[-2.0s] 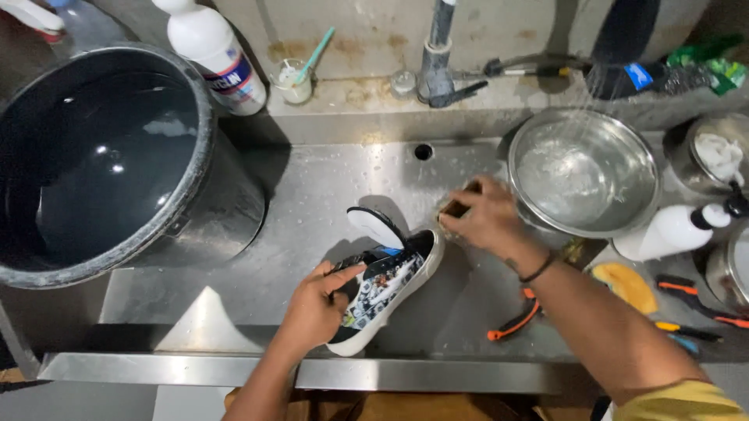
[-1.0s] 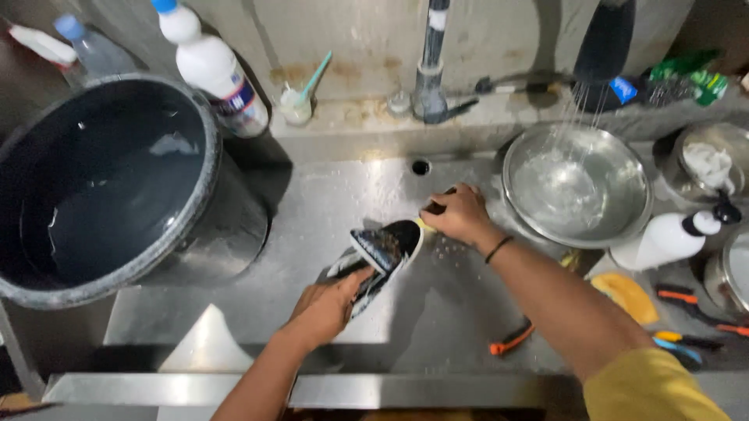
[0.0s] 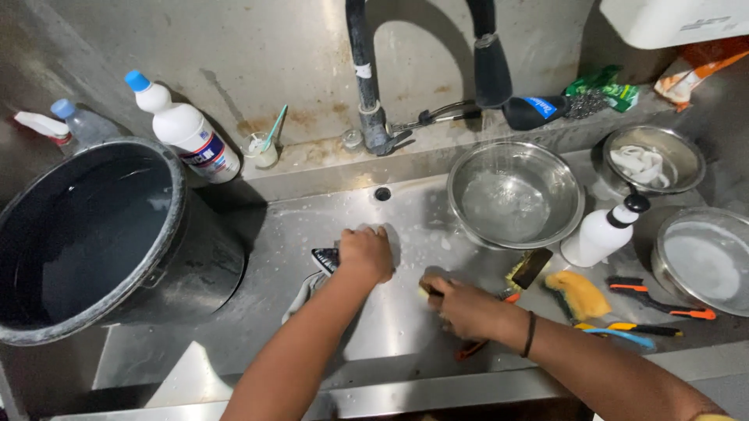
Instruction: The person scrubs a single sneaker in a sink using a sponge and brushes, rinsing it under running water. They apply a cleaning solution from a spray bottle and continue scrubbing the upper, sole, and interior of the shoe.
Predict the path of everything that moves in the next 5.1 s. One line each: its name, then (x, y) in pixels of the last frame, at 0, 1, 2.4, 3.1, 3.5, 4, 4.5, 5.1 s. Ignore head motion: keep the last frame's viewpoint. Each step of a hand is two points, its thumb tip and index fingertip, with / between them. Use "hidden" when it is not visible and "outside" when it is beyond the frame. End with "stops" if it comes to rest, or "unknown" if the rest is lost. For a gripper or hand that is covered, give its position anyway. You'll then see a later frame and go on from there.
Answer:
patterned sneaker with white sole: (322, 278) (374, 220) (379, 199) (375, 209) (359, 195) (357, 205) (362, 206) (369, 236)
left hand: (384, 269)/(378, 233) (357, 198)/(318, 189) (348, 234)/(304, 216) (351, 230)/(304, 214) (319, 220)/(290, 220) (313, 219)/(288, 219) (312, 235)/(285, 224) (344, 303)/(334, 231)
right hand: (429, 301)/(425, 287) (491, 182)/(488, 186) (332, 251)/(341, 255) (333, 233)/(340, 239) (335, 264)/(351, 229) (370, 265)/(393, 257) (411, 221)/(416, 233) (409, 227)/(398, 226)

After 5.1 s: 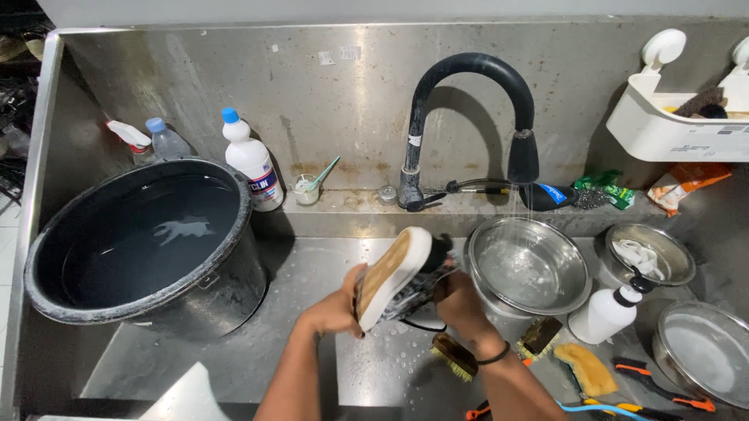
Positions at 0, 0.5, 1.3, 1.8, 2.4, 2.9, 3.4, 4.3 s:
patterned sneaker with white sole: (400, 278) (392, 302) (394, 292) (353, 225) (340, 227) (363, 269) (354, 297) (366, 304)
black long-handled brush: hidden hidden (737, 83) (500, 145) (483, 181) stops
white bottle with black pump: (605, 315) (605, 315) (605, 315) (605, 315) (605, 315) (605, 318) (596, 316) (377, 360)
left hand: (368, 339)/(366, 270) (384, 307)/(374, 252) (397, 296)/(379, 239) (404, 282)/(406, 268) (396, 265)/(426, 236) (349, 280)/(313, 256) (323, 332)/(314, 288) (344, 347)/(326, 317)
right hand: (439, 275)/(428, 274) (422, 295)/(419, 285) (708, 145)/(731, 103) (529, 152)/(528, 144) (541, 189)/(532, 178) (608, 308)/(639, 271) (628, 294)/(665, 275) (364, 313)/(365, 285)

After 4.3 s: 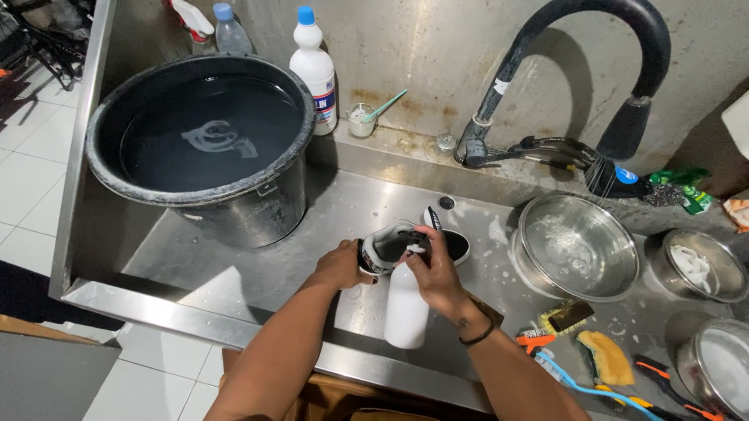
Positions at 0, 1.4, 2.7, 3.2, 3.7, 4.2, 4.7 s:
patterned sneaker with white sole: (404, 248) (404, 249) (379, 237) (387, 239) (391, 241) (400, 244) (402, 245)
white bottle with black pump: (407, 302) (449, 299) (659, 316) stops
blue long-handled brush: (589, 391) (589, 391) (589, 391) (589, 378) (586, 267) (539, 235) (417, 253)
left hand: (376, 283)/(361, 251) (384, 226)/(380, 232) (350, 204)/(323, 210) (346, 214)/(340, 192) (344, 230)/(335, 184) (347, 242)/(348, 196) (369, 259)/(381, 220)
right hand: (408, 255)/(413, 228) (442, 257)/(442, 227) (661, 335)/(683, 328) (605, 388)/(610, 388) (611, 286)/(596, 272) (574, 277)/(551, 246) (433, 251)/(427, 258)

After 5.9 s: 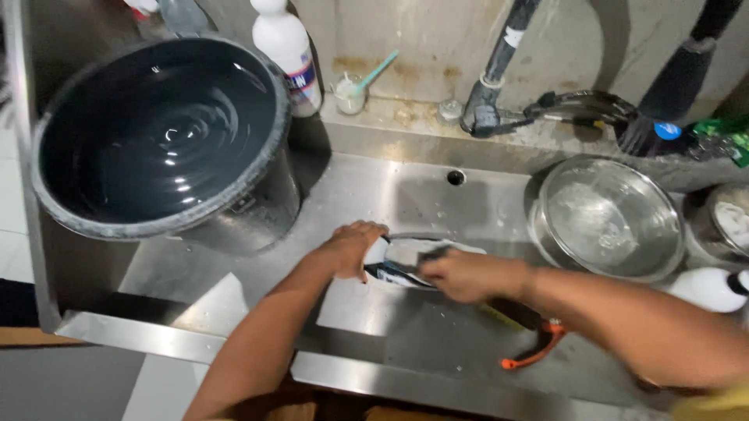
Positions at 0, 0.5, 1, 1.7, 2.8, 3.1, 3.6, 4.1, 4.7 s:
patterned sneaker with white sole: (410, 261) (406, 271) (405, 266) (413, 273) (428, 247) (421, 244) (428, 251) (434, 256) (441, 259)
blue long-handled brush: (410, 272) (407, 258) (399, 269) (435, 284) (464, 235) (417, 240) (434, 223) (434, 218) (449, 255)
left hand: (365, 276)/(385, 224) (361, 273)/(390, 229) (360, 279)/(383, 235) (357, 283)/(377, 240) (453, 295)/(421, 253) (450, 290)/(411, 258) (453, 298)/(413, 260) (462, 306)/(420, 264) (466, 308)/(427, 268)
right hand: (434, 272)/(429, 278) (445, 268)/(431, 263) (436, 280)/(423, 281) (454, 281)/(446, 285) (513, 267)/(497, 244) (438, 259)/(432, 247) (449, 249)/(447, 245) (448, 243)/(449, 247) (471, 262)/(467, 259)

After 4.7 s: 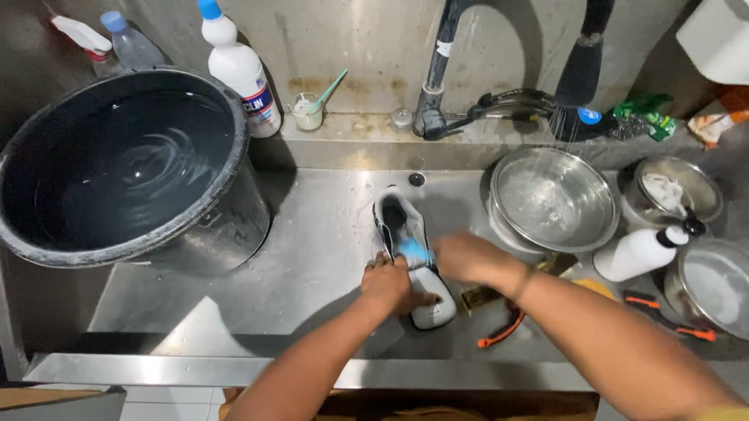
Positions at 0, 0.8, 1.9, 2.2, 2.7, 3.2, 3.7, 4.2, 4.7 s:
patterned sneaker with white sole: (410, 255) (406, 251) (403, 266) (395, 261) (378, 258) (354, 242) (350, 241) (362, 244) (373, 232)
blue long-handled brush: (417, 250) (406, 222) (408, 247) (444, 248) (520, 196) (379, 247) (373, 246) (369, 260) (363, 267)
left hand: (439, 296)/(399, 266) (436, 297)/(395, 267) (419, 312)/(385, 278) (395, 271)/(382, 268) (359, 261)/(353, 261) (346, 251)/(332, 234) (330, 257)/(327, 234) (345, 258)/(342, 234) (353, 250)/(345, 229)
right hand: (438, 254)/(435, 253) (421, 261)/(427, 262) (424, 277)/(425, 282) (484, 279)/(469, 259) (552, 218)/(552, 218) (401, 249)/(396, 246) (382, 248)/(389, 248) (381, 251)/(388, 253) (380, 259)/(383, 261)

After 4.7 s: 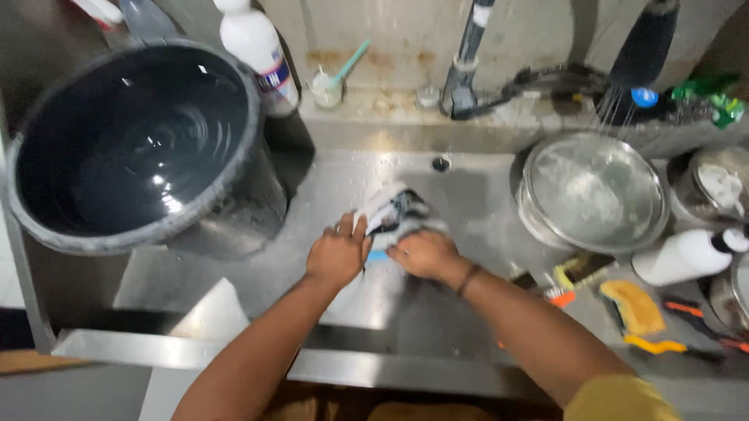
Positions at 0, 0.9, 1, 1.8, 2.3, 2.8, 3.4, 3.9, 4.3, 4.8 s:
patterned sneaker with white sole: (392, 220) (376, 219) (368, 213) (369, 216) (379, 222) (375, 216) stops
blue long-handled brush: (379, 255) (390, 253) (407, 217) (379, 223) (403, 205) (383, 256) (393, 246) (418, 205) (408, 222) (398, 242)
left hand: (370, 238)/(362, 216) (368, 230)/(353, 211) (367, 230)/(351, 210) (360, 223)/(346, 208) (370, 230)/(355, 211) (371, 228)/(354, 210) (373, 230)/(359, 209) stops
right hand: (398, 248)/(401, 250) (402, 250)/(420, 256) (414, 229)/(429, 239) (397, 252)/(399, 258) (411, 236)/(410, 241) (402, 264)/(404, 270) (416, 265)/(414, 268) (433, 234)/(429, 233) (421, 243)/(417, 243) (422, 252)/(422, 260)

